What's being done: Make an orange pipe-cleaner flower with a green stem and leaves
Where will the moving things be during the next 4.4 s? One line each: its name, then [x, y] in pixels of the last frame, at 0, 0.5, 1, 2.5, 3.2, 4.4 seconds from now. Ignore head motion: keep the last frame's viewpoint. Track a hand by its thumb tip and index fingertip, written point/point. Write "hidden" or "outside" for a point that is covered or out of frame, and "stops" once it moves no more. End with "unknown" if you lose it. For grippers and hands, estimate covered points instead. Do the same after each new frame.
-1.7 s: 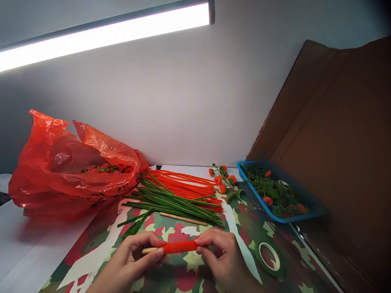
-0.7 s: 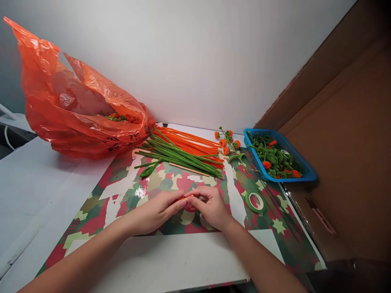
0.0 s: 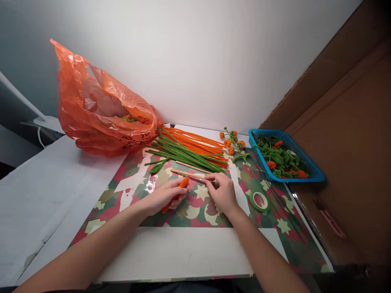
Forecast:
orange coiled pipe cleaner: [177, 192] [177, 190] [176, 175] [169, 170] [164, 167] [162, 166]
left hand: [191, 188]/[184, 192] [190, 178]/[191, 181] [185, 173]/[183, 182] [168, 158]/[172, 169] [165, 162]/[169, 163] [163, 160]/[168, 161]
right hand: [206, 179]/[203, 181] [195, 155]/[194, 153] [186, 142]/[184, 144] [212, 200]/[215, 215] [206, 203]/[210, 220] [206, 203]/[208, 217]

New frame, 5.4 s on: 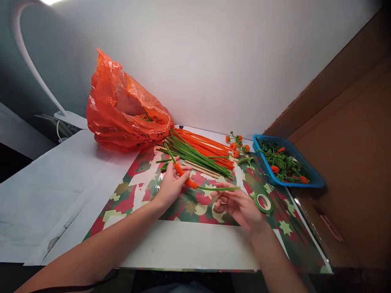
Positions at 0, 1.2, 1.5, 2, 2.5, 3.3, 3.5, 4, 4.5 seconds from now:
orange coiled pipe cleaner: [185, 177] [197, 177] [190, 176] [191, 182] [188, 180] [188, 181] [188, 182] stops
green pipe cleaner stem: [200, 188] [212, 181] [205, 184] [205, 190] [203, 188] [203, 191] [203, 192] stops
left hand: [193, 171]/[183, 158] [204, 182]/[200, 173] [197, 174]/[199, 172] [199, 179]/[200, 184] [196, 175]/[197, 177] [198, 177]/[197, 176] [199, 180]/[195, 179] [198, 179]/[194, 179] [199, 181]/[197, 180]
right hand: [221, 190]/[214, 186] [222, 166]/[223, 172] [213, 173]/[212, 176] [214, 178]/[205, 173] [214, 182]/[203, 176] [215, 183]/[204, 179] [215, 184]/[204, 182] stops

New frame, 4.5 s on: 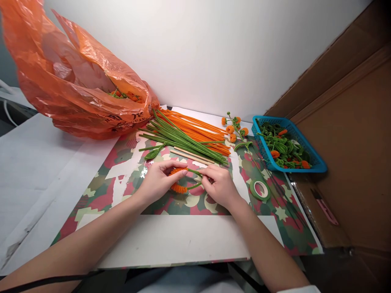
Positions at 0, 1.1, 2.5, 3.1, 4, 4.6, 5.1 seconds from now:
orange coiled pipe cleaner: [175, 176] [182, 167] [183, 166] [183, 167] [187, 169] [187, 167] [189, 170]
green pipe cleaner stem: [193, 186] [196, 178] [193, 178] [194, 178] [195, 180] stops
right hand: [205, 175]/[195, 175] [210, 168]/[201, 166] [205, 169]/[203, 165] [201, 169]/[202, 164] [199, 169]/[201, 167] [204, 166]/[205, 164] [208, 169]/[201, 168]

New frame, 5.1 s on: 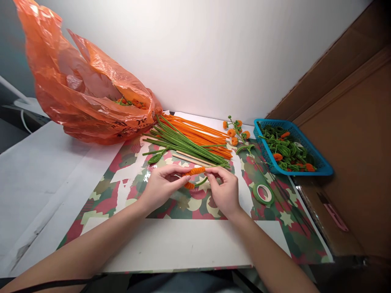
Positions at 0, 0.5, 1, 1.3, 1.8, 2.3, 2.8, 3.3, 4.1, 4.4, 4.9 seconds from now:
orange coiled pipe cleaner: [191, 173] [191, 172] [189, 169] [188, 170] [188, 172] [191, 169] [193, 168] [199, 178] [207, 174] [209, 175] [205, 169]
green pipe cleaner stem: [200, 182] [197, 187] [198, 183] [196, 185] [203, 180] [207, 164] [213, 170] [220, 174] [224, 164] stops
left hand: [193, 177]/[193, 171] [193, 175]/[192, 171] [191, 172]/[189, 168] [191, 172]/[189, 168] [186, 168]/[182, 181] [173, 166]/[167, 177] [178, 168]/[173, 180] [195, 181]/[188, 194] [191, 185]/[177, 202] [191, 186]/[178, 204] [193, 184]/[182, 199]
right hand: [210, 173]/[203, 172] [203, 173]/[206, 170] [201, 174]/[203, 167] [199, 176]/[199, 171] [206, 168]/[206, 170] [220, 159]/[219, 165] [210, 165]/[206, 165] [208, 167]/[204, 169] [228, 155]/[223, 161] [229, 154]/[224, 161] [219, 162]/[211, 164]

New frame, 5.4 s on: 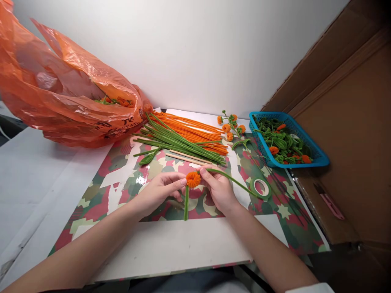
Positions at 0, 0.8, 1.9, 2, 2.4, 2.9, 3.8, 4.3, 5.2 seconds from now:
green pipe cleaner stem: [216, 171] [212, 173] [213, 173] [213, 173] [211, 175] [210, 175] [207, 176] [205, 177] [194, 166]
right hand: [202, 168]/[199, 170] [195, 176]/[196, 172] [195, 175]/[197, 172] [194, 176]/[196, 172] [193, 177]/[196, 174] [193, 177]/[194, 175] [194, 179]/[195, 175] [195, 181]/[198, 174] [189, 182]/[192, 179]

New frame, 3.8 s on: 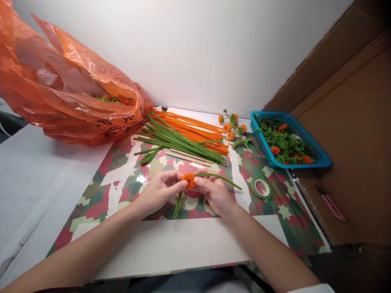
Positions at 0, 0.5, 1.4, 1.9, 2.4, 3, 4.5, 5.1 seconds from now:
orange coiled pipe cleaner: [189, 181] [190, 181] [187, 180] [186, 186] [187, 186] [183, 184] [188, 175] [189, 168]
green pipe cleaner stem: [208, 175] [206, 176] [195, 165] [193, 167] [192, 165] [191, 164] [174, 165] [166, 163]
left hand: [190, 181]/[186, 188] [190, 181]/[187, 187] [188, 175]/[187, 180] [189, 182]/[186, 188] [192, 183]/[190, 186] [187, 175]/[185, 183] [184, 171]/[182, 174] [183, 165]/[183, 165]
right hand: [195, 178]/[196, 175] [196, 180]/[198, 173] [190, 182]/[193, 178] [189, 185]/[190, 184] [189, 183]/[189, 183] [186, 187]/[188, 197] [196, 173]/[195, 181] [201, 168]/[200, 181]

